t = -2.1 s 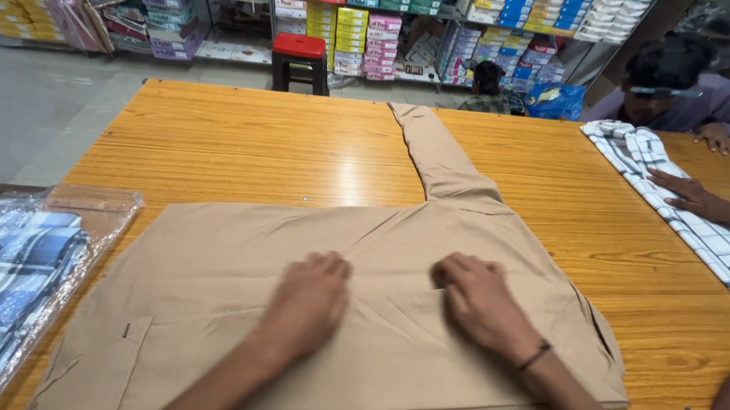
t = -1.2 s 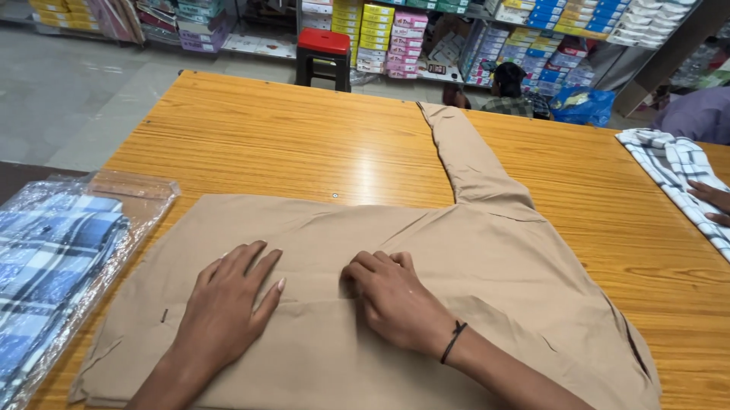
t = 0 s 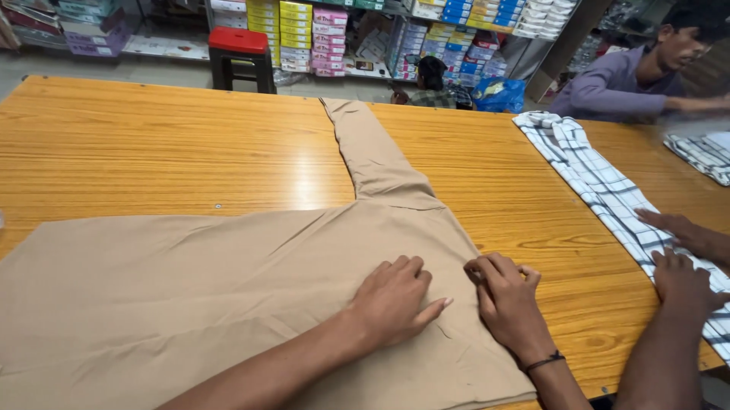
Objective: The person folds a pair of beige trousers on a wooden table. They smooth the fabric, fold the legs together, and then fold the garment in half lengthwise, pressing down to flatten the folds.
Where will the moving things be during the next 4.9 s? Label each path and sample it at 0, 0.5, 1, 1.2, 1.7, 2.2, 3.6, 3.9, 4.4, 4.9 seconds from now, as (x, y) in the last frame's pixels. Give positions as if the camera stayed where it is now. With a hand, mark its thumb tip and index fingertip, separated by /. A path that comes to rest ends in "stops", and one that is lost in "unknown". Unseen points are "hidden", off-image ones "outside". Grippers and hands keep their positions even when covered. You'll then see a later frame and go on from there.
beige long-sleeved garment: (274, 310) (258, 313) (245, 319) (244, 317) (247, 301) (247, 295) (258, 299) stops
left hand: (443, 303)/(416, 286) (144, 308)/(135, 291) (58, 305)/(52, 286) (183, 269)/(189, 247) (243, 265)/(257, 231) (240, 265)/(254, 228) (180, 227)/(175, 221) (182, 224)/(174, 222) (182, 224)/(178, 214) (177, 215)/(176, 214)
right hand: (483, 284)/(469, 270) (475, 283)/(464, 271) (456, 276)/(452, 265) (386, 251)/(378, 239) (338, 243)/(319, 223) (333, 240)/(329, 210) (353, 234)/(358, 197) (353, 234)/(357, 197) (350, 235)/(351, 196) (337, 244)/(327, 221)

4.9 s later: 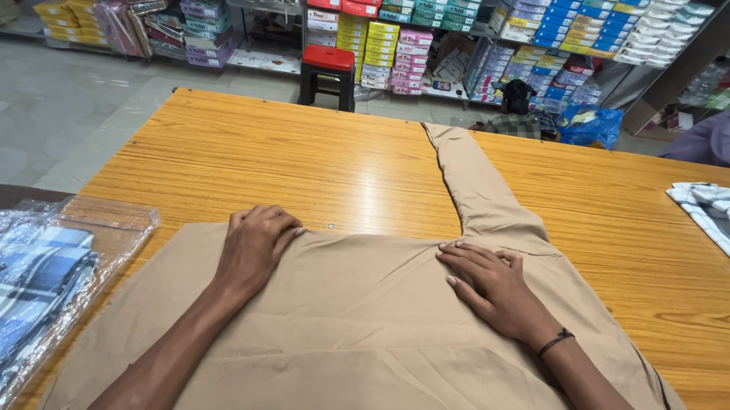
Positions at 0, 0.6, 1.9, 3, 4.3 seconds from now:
left hand: (301, 233)/(298, 230) (293, 228)/(286, 228) (240, 206)/(227, 212) (204, 197)/(183, 215) (192, 195)/(170, 214)
right hand: (452, 283)/(440, 257) (452, 279)/(442, 256) (455, 278)/(446, 245) (488, 256)/(490, 227) (514, 255)/(512, 228)

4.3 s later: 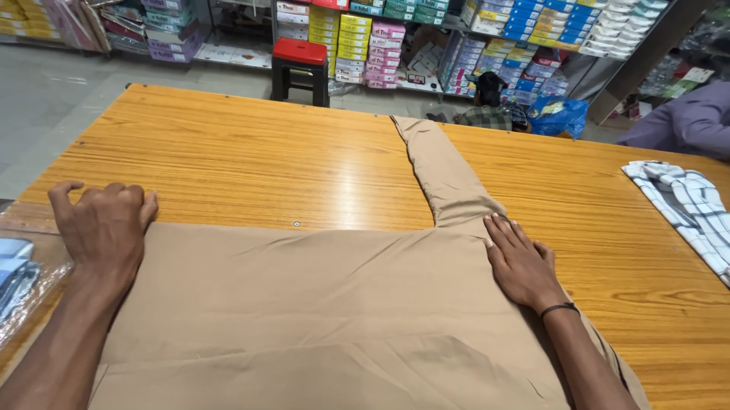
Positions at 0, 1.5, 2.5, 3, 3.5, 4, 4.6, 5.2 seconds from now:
beige long-sleeved garment: (333, 322) (336, 320) (342, 324) (342, 327) (348, 318) (346, 331) stops
left hand: (154, 195)/(130, 216) (257, 247)/(262, 209) (337, 305)/(350, 256) (337, 308)/(347, 260) (230, 288)/(239, 235) (388, 229)/(393, 196) (413, 294)/(415, 251) (241, 271)/(248, 225)
right hand: (490, 244)/(488, 218) (470, 250)/(478, 216) (422, 288)/(406, 246) (439, 278)/(432, 237) (445, 269)/(437, 232) (442, 272)/(434, 236) (450, 272)/(441, 236) (451, 271)/(444, 235)

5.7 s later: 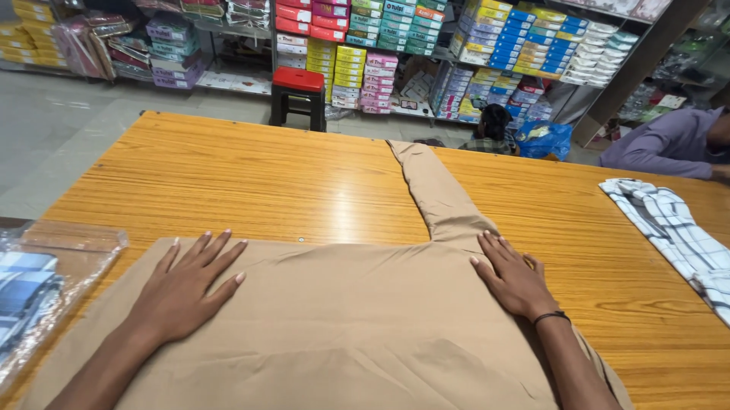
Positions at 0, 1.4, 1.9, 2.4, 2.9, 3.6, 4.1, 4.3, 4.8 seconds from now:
left hand: (238, 281)/(242, 238) (237, 280)/(242, 240) (237, 273)/(236, 232) (465, 291)/(455, 250) (378, 281)/(378, 245) (222, 265)/(217, 226) stops
right hand: (475, 263)/(480, 235) (444, 256)/(452, 227) (471, 257)/(477, 230) (471, 259)/(477, 232) (472, 257)/(479, 232) (474, 259)/(480, 233) (399, 241)/(407, 214) (312, 285)/(324, 240) (420, 274)/(424, 237)

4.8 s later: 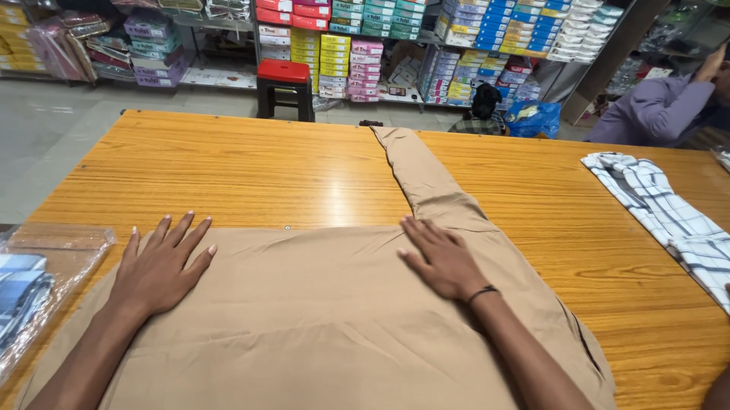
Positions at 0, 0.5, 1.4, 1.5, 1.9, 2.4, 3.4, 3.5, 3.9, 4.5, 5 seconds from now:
beige long-sleeved garment: (328, 317) (331, 305) (333, 297) (334, 299) (337, 297) (332, 309) (323, 323) (322, 322) (320, 320) (327, 321) (333, 325)
left hand: (211, 254)/(205, 219) (216, 243)/(210, 208) (356, 335)/(361, 283) (365, 352)/(368, 296) (280, 337)/(286, 285) (184, 341)/(181, 290) (155, 370)/(146, 309) (152, 371)/(144, 309) (141, 375)/(133, 316) (140, 302)/(139, 271) (176, 250)/(180, 220)
right hand: (401, 254)/(405, 220) (468, 236)/(473, 209) (393, 307)/(384, 253) (382, 332)/(372, 269) (381, 333)/(370, 273) (462, 327)/(456, 275) (425, 397)/(421, 337) (438, 394)/(435, 331) (518, 394)/(516, 334) (511, 308)/(511, 283) (465, 245)/(461, 216)

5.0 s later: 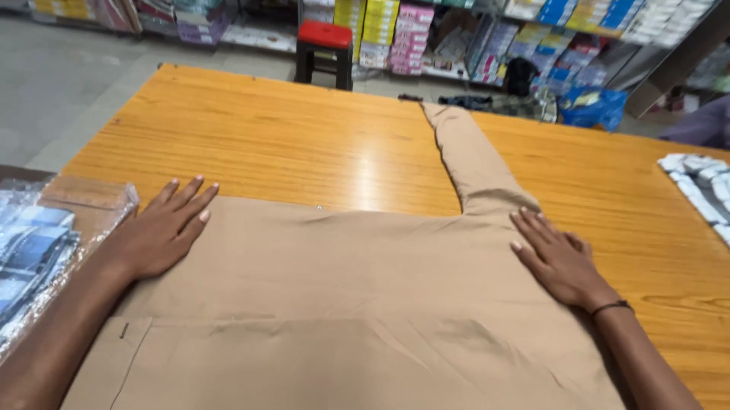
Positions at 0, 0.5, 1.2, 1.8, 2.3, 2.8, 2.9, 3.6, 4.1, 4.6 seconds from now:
beige long-sleeved garment: (359, 313) (355, 310) (362, 295) (362, 298) (352, 322) (356, 367) (357, 365) (351, 370) (357, 367) (350, 348)
left hand: (204, 219)/(210, 187) (198, 207)/(196, 191) (199, 196)/(194, 184) (186, 187)/(186, 180) (94, 226)/(101, 211) (53, 400)/(71, 381) (64, 409)/(78, 391) outside/(156, 372) outside/(190, 351) (188, 387)/(192, 335)
right hand: (515, 247)/(514, 214) (535, 233)/(543, 205) (552, 222)/(556, 208) (563, 222)/(571, 207) (656, 254)/(659, 227) (656, 385)/(652, 352) (645, 399)/(644, 364) (564, 300)/(575, 274) (608, 270)/(597, 242) outside

